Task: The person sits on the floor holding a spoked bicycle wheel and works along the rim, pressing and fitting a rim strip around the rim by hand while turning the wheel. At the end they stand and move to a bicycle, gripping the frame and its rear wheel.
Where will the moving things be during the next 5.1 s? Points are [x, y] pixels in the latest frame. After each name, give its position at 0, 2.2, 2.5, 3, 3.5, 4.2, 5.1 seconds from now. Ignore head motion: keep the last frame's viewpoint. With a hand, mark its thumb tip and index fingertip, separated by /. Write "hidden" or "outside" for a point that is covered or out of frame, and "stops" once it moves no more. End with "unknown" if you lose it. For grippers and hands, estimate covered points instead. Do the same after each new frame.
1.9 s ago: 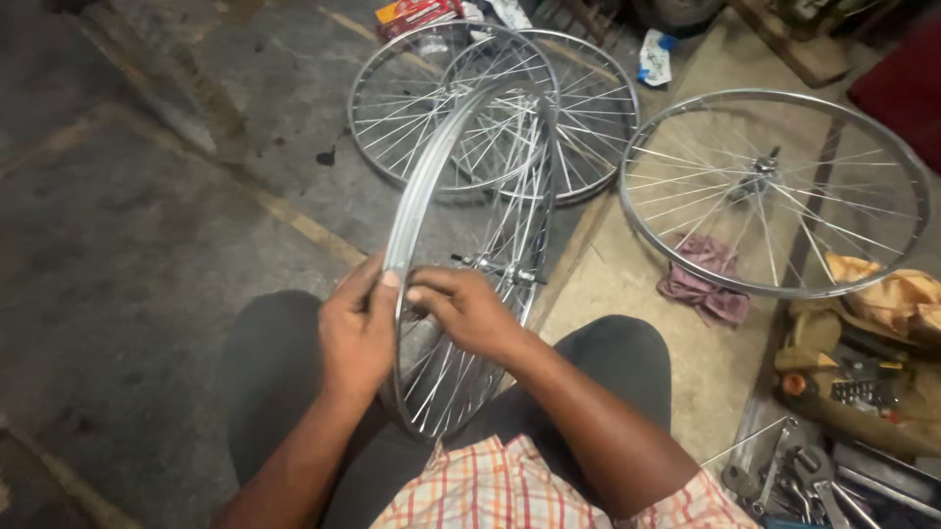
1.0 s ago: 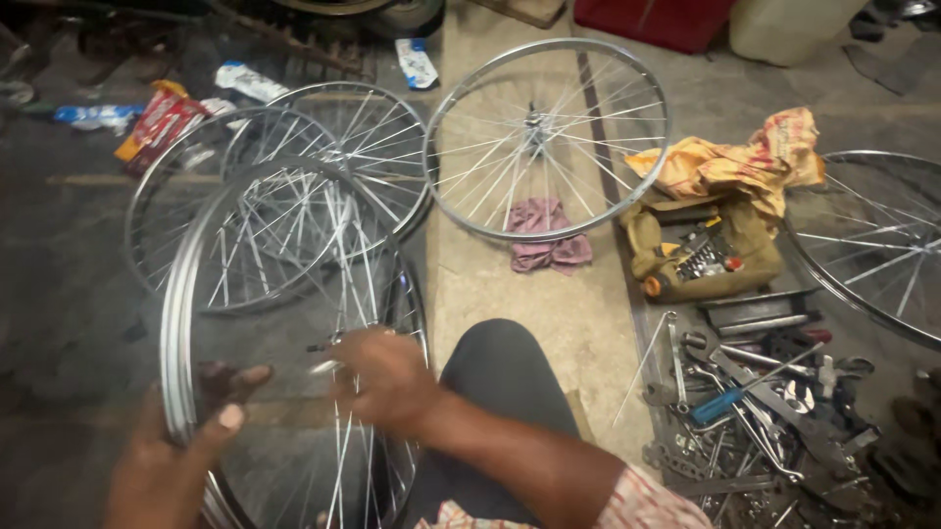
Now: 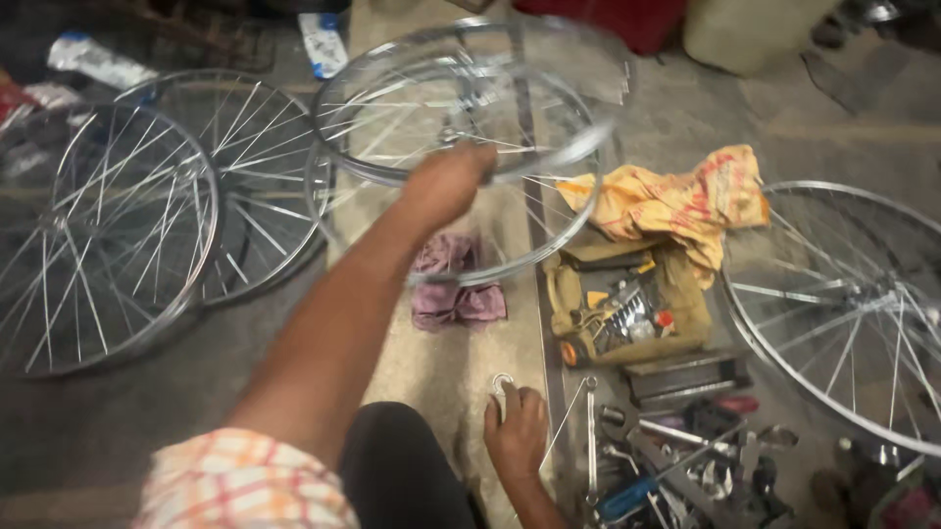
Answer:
silver spoked bicycle wheel: [473, 100] [30, 177] stops
right hand: [492, 400]/[506, 383] outside outside outside outside outside unknown

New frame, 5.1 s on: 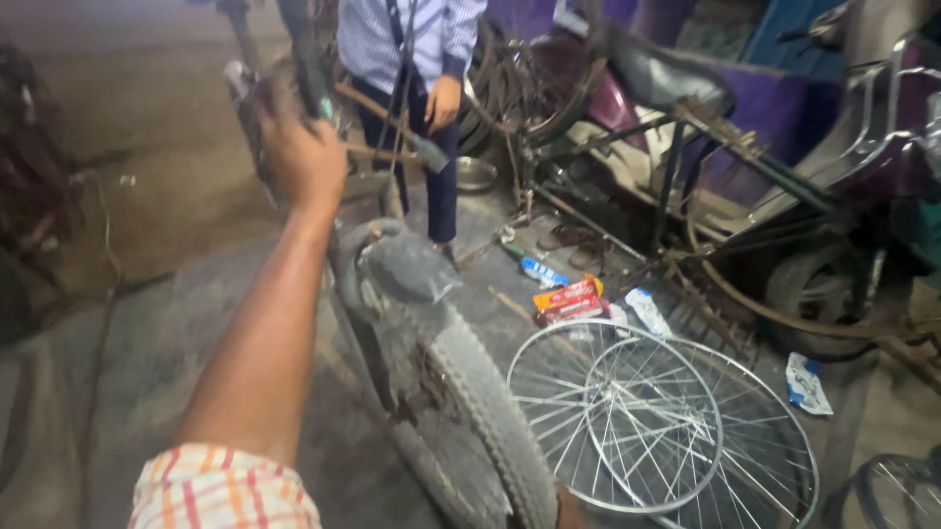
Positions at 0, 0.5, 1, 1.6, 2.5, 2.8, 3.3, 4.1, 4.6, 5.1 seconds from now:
dusty bicycle with grey mudguard: [394, 272] [400, 269] [399, 280] [409, 286] [413, 283] [414, 282] [413, 286] [413, 285] [412, 288] [406, 283]
left hand: [312, 124]/[284, 68] [311, 113]/[267, 69] [295, 80]/[288, 80] [307, 88]/[302, 67] [326, 137]/[314, 94] [307, 38]/[292, 8] [333, 18]/[304, 10] [377, 118]/[310, 97] [368, 114]/[335, 113] [365, 115]/[334, 115]

